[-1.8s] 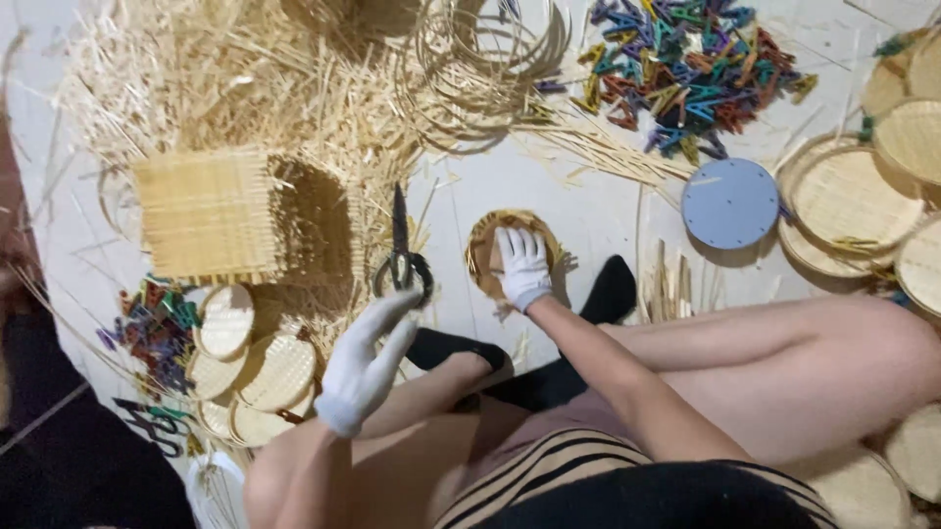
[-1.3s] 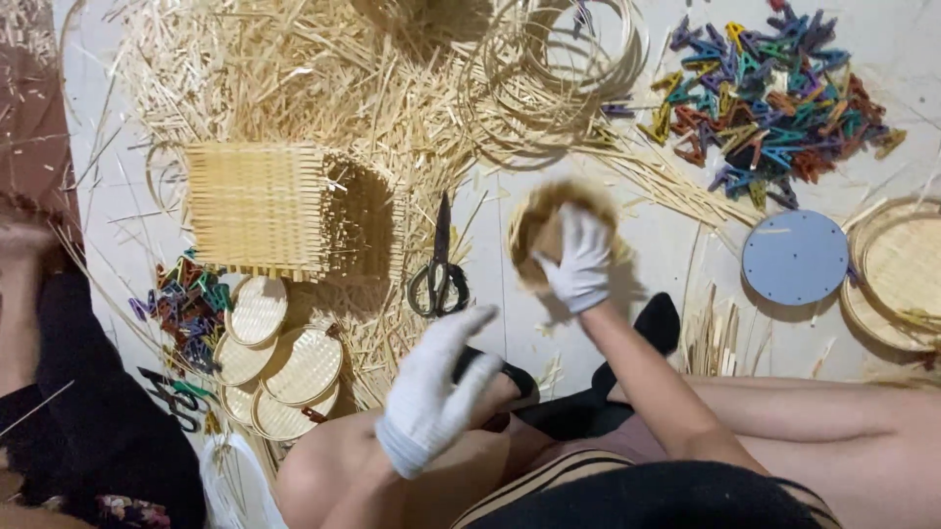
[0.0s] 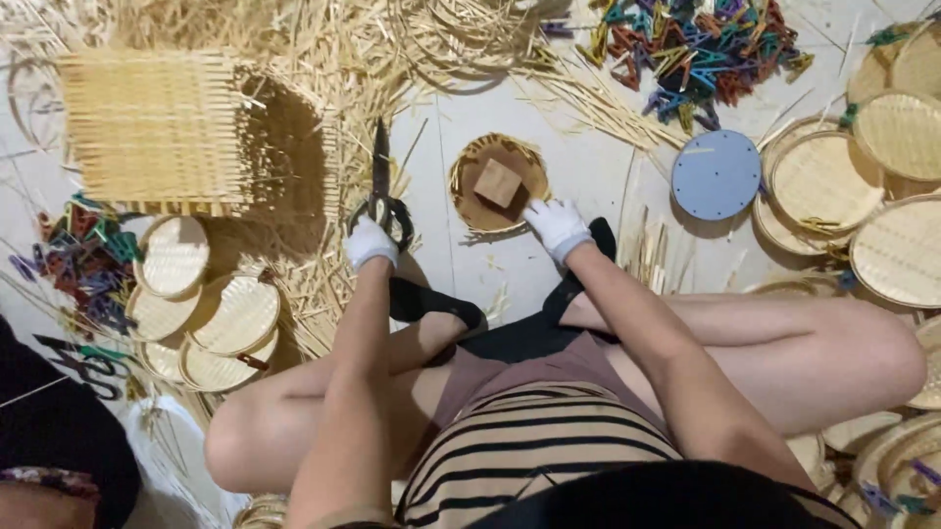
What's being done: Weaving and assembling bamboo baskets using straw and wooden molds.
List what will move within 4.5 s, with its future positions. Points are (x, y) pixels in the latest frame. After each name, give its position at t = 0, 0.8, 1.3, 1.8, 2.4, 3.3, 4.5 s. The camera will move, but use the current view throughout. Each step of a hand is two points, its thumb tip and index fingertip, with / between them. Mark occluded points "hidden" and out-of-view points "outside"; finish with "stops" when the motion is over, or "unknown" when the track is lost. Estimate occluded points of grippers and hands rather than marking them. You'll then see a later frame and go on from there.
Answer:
round wooden mold with block handle: (497, 184) (521, 204) (525, 213) (521, 207) (523, 198) (543, 190) (536, 175)
small round woven bamboo tray: (497, 217) (521, 217) (532, 231) (542, 212) (548, 202) (572, 196) (562, 186)
large black scissors: (379, 198) (430, 277) (478, 267) (481, 265) (494, 269) (507, 265) (502, 259)
left hand: (384, 233)/(364, 222) (444, 293)/(421, 287) (476, 279)/(451, 283) (476, 282)/(459, 283) (487, 285)/(481, 260) (502, 286)/(498, 260) (496, 280)/(484, 274)
right hand: (540, 224)/(527, 212) (543, 194)/(544, 183) (553, 222)/(548, 202) (550, 218)/(560, 158) (562, 211)/(563, 172) (585, 207)/(587, 152) (555, 211)/(602, 106)

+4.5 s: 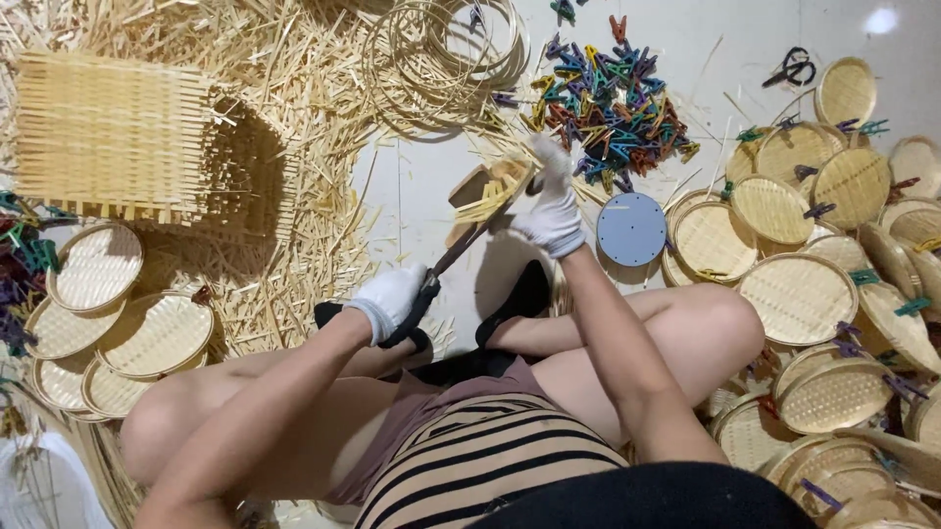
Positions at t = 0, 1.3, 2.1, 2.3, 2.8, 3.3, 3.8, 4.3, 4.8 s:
left hand: (431, 292)/(419, 287) (436, 293)/(418, 286) (442, 303)/(423, 311) (424, 323)/(417, 313) (425, 308)/(417, 290) (429, 300)/(413, 290) (438, 289)/(426, 271) (435, 291)/(433, 267) (416, 301)/(421, 270)
right hand: (489, 229)/(533, 140) (503, 229)/(514, 184) (520, 230)/(526, 175) (522, 229)/(528, 173) (504, 238)/(520, 166) (507, 225)/(528, 150) (504, 234)/(520, 190) (523, 218)/(533, 178) (533, 223)/(539, 176)

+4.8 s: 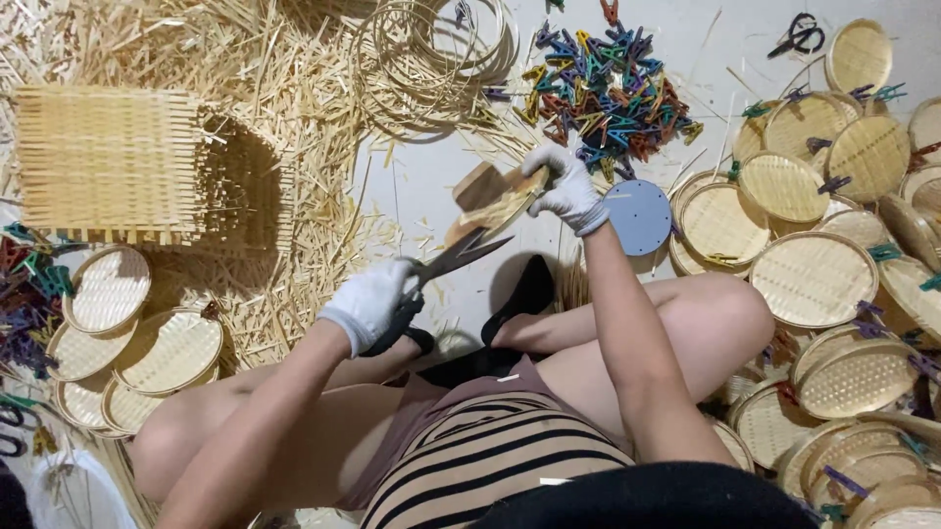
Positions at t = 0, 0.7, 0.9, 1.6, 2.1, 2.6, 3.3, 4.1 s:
round wooden mold with block handle: (482, 194) (473, 179) (467, 184) (460, 213) (455, 219) (463, 211) (453, 199) (475, 268)
small round woven bamboo tray: (506, 206) (490, 201) (485, 205) (469, 228) (472, 230) (472, 226) (458, 225) (479, 298)
large black scissors: (432, 270) (427, 273) (429, 268) (420, 268) (424, 278) (418, 267) (317, 247) (299, 282)
left hand: (415, 308)/(418, 276) (416, 295)/(403, 286) (416, 296)/(405, 281) (418, 278)/(400, 283) (425, 289)/(410, 287) (418, 288)/(402, 287) (319, 266)/(298, 265) (400, 330)/(389, 286)
right hand: (526, 220)/(529, 172) (497, 221)/(509, 175) (487, 221)/(499, 183) (472, 234)/(477, 206) (476, 236)/(481, 210) (476, 235)/(484, 203) (473, 233)/(485, 215) (584, 155)/(596, 125)

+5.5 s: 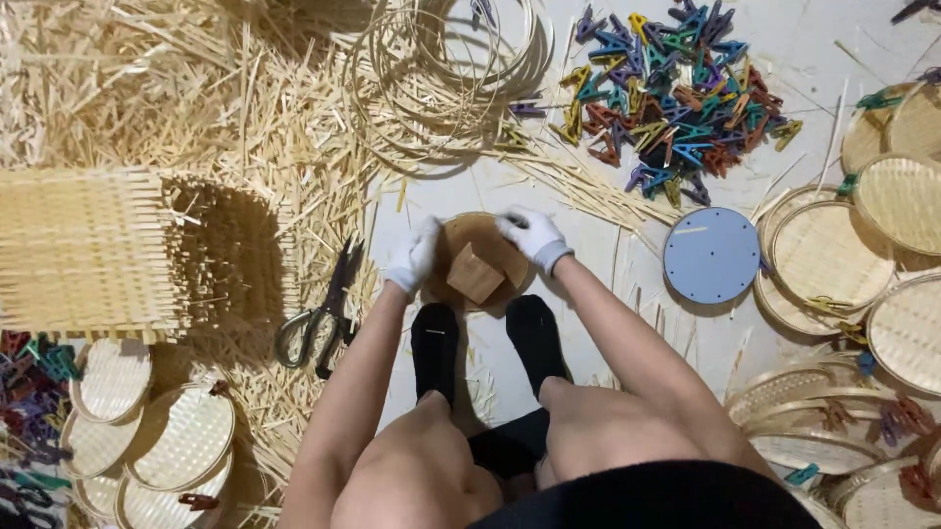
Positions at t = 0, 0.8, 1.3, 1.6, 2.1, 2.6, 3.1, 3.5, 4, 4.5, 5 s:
round wooden mold with block handle: (478, 264) (501, 268) (480, 266) (479, 273) (472, 265) (468, 268) (308, 188) (319, 201) stops
left hand: (433, 223)/(434, 222) (472, 227)/(472, 234) (453, 217)/(463, 228) (474, 266)/(452, 225) (471, 301)/(490, 268) (471, 295)/(484, 264) (344, 205)/(288, 171) (419, 262)/(420, 262) (418, 266)/(416, 261) (420, 266)/(417, 258) (445, 258)/(443, 246)
right hand: (498, 225)/(495, 221) (498, 212)/(501, 207) (497, 215)/(495, 219) (490, 212)/(495, 210) (485, 217)/(489, 214) (483, 218)/(481, 215) (484, 222)/(484, 222) (444, 231)/(441, 231) (484, 221)/(480, 221) (515, 234)/(516, 225) (501, 235)/(510, 232)

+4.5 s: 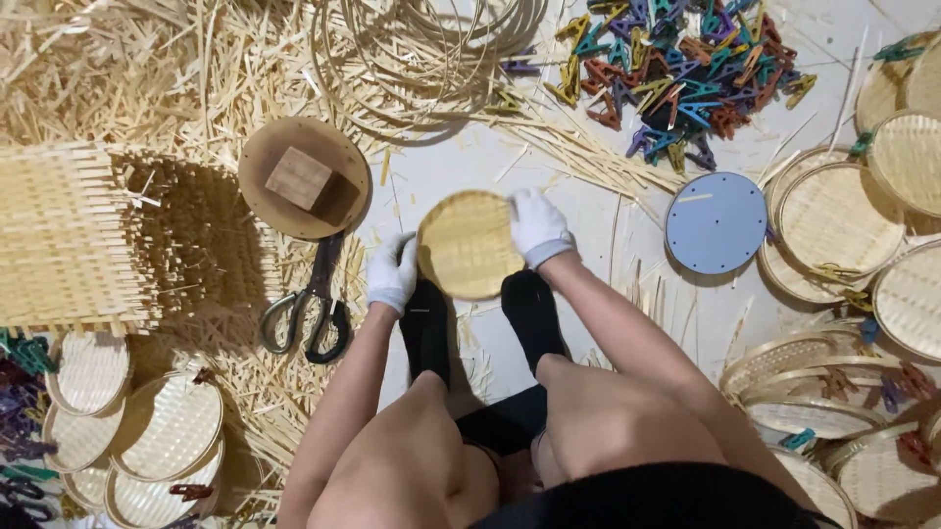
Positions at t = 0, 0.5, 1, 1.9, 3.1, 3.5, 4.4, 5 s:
small round woven bamboo tray: (470, 244) (472, 263) (466, 267) (470, 267) (482, 258) (487, 256) (487, 259) (475, 267)
thin bamboo rim strip: hidden hidden hidden hidden hidden hidden (642, 230) (502, 212)
left hand: (415, 243)/(412, 235) (440, 234)/(437, 222) (441, 227)/(435, 222) (436, 226)/(432, 223) (441, 263)/(425, 251) (439, 241)/(434, 229) (442, 245)/(424, 231) (431, 247)/(424, 245)
right hand: (512, 206)/(513, 196) (497, 207)/(507, 204) (462, 212)/(463, 207) (464, 209)/(463, 203) (639, 230)/(636, 222) (649, 335)/(665, 329) (644, 238)/(640, 235) (484, 216)/(478, 211)

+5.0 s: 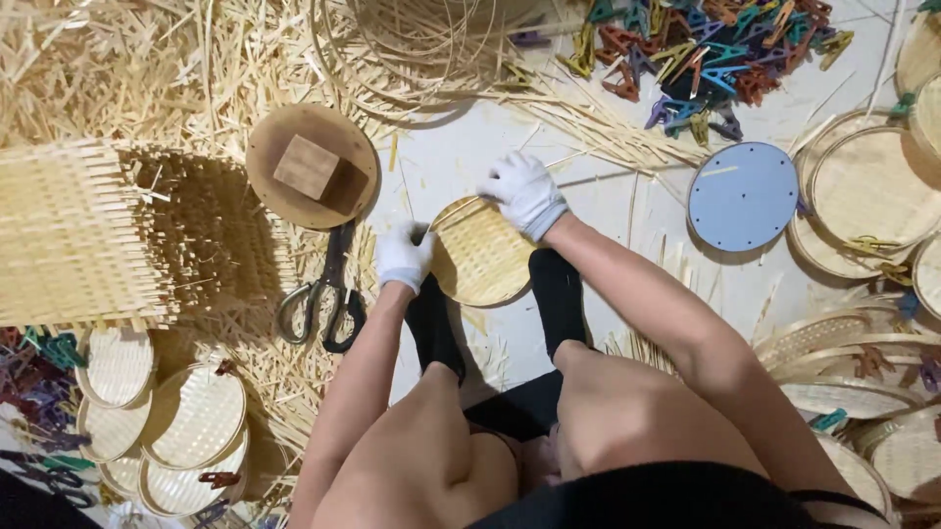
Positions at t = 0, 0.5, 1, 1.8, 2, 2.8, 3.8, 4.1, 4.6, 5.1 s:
small round woven bamboo tray: (479, 253) (484, 253) (482, 254) (488, 253) (487, 254) (477, 254) (499, 231) (494, 240) (486, 251) (490, 248)
thin bamboo rim strip: (507, 195) (531, 178) (517, 196) (524, 210) (524, 214) (505, 202) (514, 176) (491, 188) (477, 199) (479, 192)
yellow plastic clip: hidden hidden hidden hidden hidden (476, 204) hidden hidden (456, 298) (464, 304)
left hand: (435, 233)/(428, 230) (437, 236)/(434, 217) (433, 225)/(435, 214) (449, 216)/(448, 209) (452, 213)/(449, 207) (452, 211)/(442, 205) (455, 220)/(446, 220) (449, 237)/(439, 239) (454, 209)/(450, 205) (458, 202)/(466, 191)
right hand: (488, 201)/(481, 195) (483, 202)/(472, 197) (488, 208)/(493, 196) (524, 174)/(526, 172) (625, 88)/(621, 66) (478, 203)/(471, 190) (533, 175)/(540, 172) (516, 197)/(508, 177) (496, 203)/(493, 194) (483, 197)/(493, 187)

